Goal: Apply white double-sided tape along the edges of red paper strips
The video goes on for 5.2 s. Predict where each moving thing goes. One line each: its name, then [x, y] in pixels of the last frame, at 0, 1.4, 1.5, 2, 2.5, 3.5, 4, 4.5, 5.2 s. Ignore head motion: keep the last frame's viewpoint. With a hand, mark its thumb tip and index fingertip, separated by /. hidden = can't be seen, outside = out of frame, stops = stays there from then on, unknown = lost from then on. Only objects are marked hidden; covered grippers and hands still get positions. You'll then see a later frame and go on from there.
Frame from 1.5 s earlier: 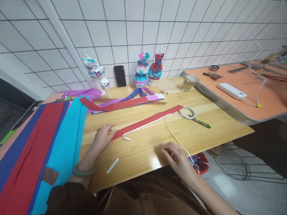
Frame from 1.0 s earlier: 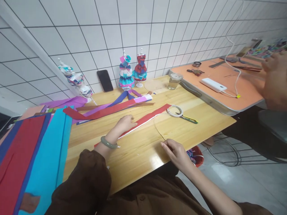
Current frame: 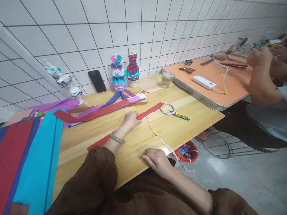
long red paper strip: [139, 117] [134, 122] [130, 125] [133, 124] [133, 127] [128, 142] [129, 143] [127, 147] [122, 139]
left hand: [141, 121]/[138, 115] [124, 130]/[114, 133] [120, 131]/[109, 135] [99, 154]/[95, 153] [95, 156]/[92, 156] [97, 182]/[102, 170] [95, 187]/[100, 172] [93, 191]/[100, 163] [85, 166]/[87, 148]
right hand: [143, 157]/[148, 163] [147, 161]/[151, 167] [145, 165]/[153, 171] [133, 179]/[137, 184] [133, 184]/[133, 187] [136, 144]/[135, 145] [130, 147]/[129, 153] [109, 172]/[108, 184] [111, 149]/[111, 153]

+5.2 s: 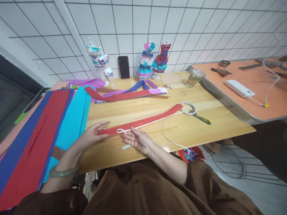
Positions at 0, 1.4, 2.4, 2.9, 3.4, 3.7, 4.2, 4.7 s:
long red paper strip: [141, 122] [140, 118] [152, 118] [152, 120] [153, 121] stops
white tape backing strip: [174, 143] [161, 121] [168, 129] [159, 133] [158, 136] [157, 135] [158, 149] [158, 152]
left hand: [110, 134]/[110, 122] [105, 119]/[104, 114] [168, 116]/[165, 107] [172, 115]/[170, 113] [172, 114]/[169, 115] stops
right hand: [131, 128]/[130, 131] [161, 127]/[163, 124] [178, 126]/[175, 126] [172, 130]/[168, 125] [172, 134]/[165, 127] [173, 135]/[167, 128] [172, 137]/[171, 123] [188, 114]/[184, 112]

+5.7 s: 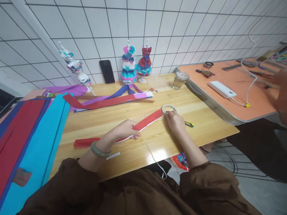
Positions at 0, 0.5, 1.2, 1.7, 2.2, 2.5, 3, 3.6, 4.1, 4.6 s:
long red paper strip: [137, 127] [126, 132] [114, 136] [115, 133] [119, 132] [122, 135] [121, 139] [121, 143] [120, 145] [120, 147]
white double-sided tape roll: [169, 110] [166, 109] [163, 112] stops
yellow and green thread snips: [189, 124] [189, 124] [175, 120] [192, 121] [170, 117] [156, 115] [153, 115] [152, 115] [160, 112] [146, 112]
left hand: [141, 135]/[139, 135] [133, 140]/[131, 140] [121, 141]/[123, 139] [121, 140]/[120, 138] [115, 136]/[116, 135] [114, 141]/[116, 141] [116, 143]/[118, 145] [118, 145]/[118, 149] [118, 146]/[118, 150] [118, 148]/[119, 151]
right hand: [166, 115]/[166, 112] [167, 115]/[166, 112] [183, 125]/[180, 120] [191, 128]/[192, 126] unknown

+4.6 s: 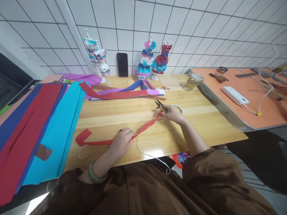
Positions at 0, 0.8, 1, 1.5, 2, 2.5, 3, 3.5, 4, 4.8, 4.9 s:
long red paper strip: [134, 137] [133, 138] [132, 138] [130, 132] [133, 130] [137, 133] [142, 124] [131, 140] [133, 137] [127, 138] [128, 139]
yellow and green thread snips: [162, 107] [140, 101] [139, 101] [138, 100] [163, 101] [160, 121] [156, 121] [157, 123] [158, 126] [158, 146] [161, 146]
white tape backing strip: [151, 156] [151, 156] [151, 156] [151, 156] [151, 156] [151, 156] [151, 156] [144, 162] [145, 160] [150, 158] [152, 158]
left hand: [132, 137]/[133, 141] [133, 137]/[133, 142] [134, 138]/[132, 142] [136, 137]/[135, 136] [140, 135]/[138, 133] [147, 130]/[146, 130] [144, 131]/[142, 130] [151, 128]/[150, 126] [149, 127]/[149, 125] [147, 126]/[148, 122] [149, 127]/[149, 124]
right hand: [160, 115]/[157, 109] [142, 109]/[138, 105] [141, 109]/[137, 106] [140, 108]/[137, 105] [156, 108]/[159, 108] [151, 125]/[156, 128] [147, 126]/[151, 126] [149, 128]/[153, 127] [150, 130]/[154, 132] [150, 149]/[155, 151] [152, 151]/[157, 153]

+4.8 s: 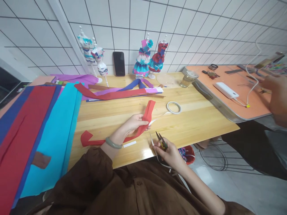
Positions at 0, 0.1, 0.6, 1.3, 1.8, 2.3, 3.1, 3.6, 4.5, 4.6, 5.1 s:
long red paper strip: [131, 137] [132, 138] [134, 139] [138, 141] [134, 139] [132, 136] [150, 121] [138, 138] stops
white double-sided tape roll: [174, 107] [174, 107] [174, 107] [174, 107] [171, 101] [153, 92] [154, 96] stops
yellow and green thread snips: [162, 142] [164, 143] [168, 145] [187, 117] [169, 99] [162, 93] [162, 128] [163, 128] [163, 129] [164, 130] [161, 141]
white tape backing strip: [157, 154] [160, 155] [166, 157] [148, 162] [148, 162] [148, 162] [152, 156] [151, 158] [148, 160] [149, 162] [148, 160]
left hand: [150, 123]/[150, 120] [152, 124]/[152, 122] [154, 127]/[153, 123] [155, 133]/[156, 128] [152, 127]/[152, 124] [147, 119]/[146, 116] [154, 126]/[156, 123] [154, 125]/[154, 124] [153, 128]/[153, 130] stops
right hand: [154, 146]/[159, 148] [157, 147]/[161, 149] [163, 149]/[159, 147] [179, 119]/[178, 118] [168, 102]/[171, 106] [158, 92]/[159, 97] [153, 132]/[158, 132] unknown

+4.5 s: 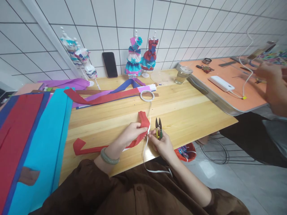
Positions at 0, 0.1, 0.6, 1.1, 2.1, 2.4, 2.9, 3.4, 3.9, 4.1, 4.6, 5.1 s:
yellow and green thread snips: [159, 130] [160, 131] [157, 144] [153, 152] [151, 152] [149, 151] [146, 147] stops
right hand: [150, 134]/[154, 134] [152, 134]/[154, 134] [161, 135]/[152, 141] [155, 140]/[148, 148] [156, 139]/[143, 146] [153, 138]/[143, 145] [150, 135]/[141, 140] [150, 134]/[140, 139] stops

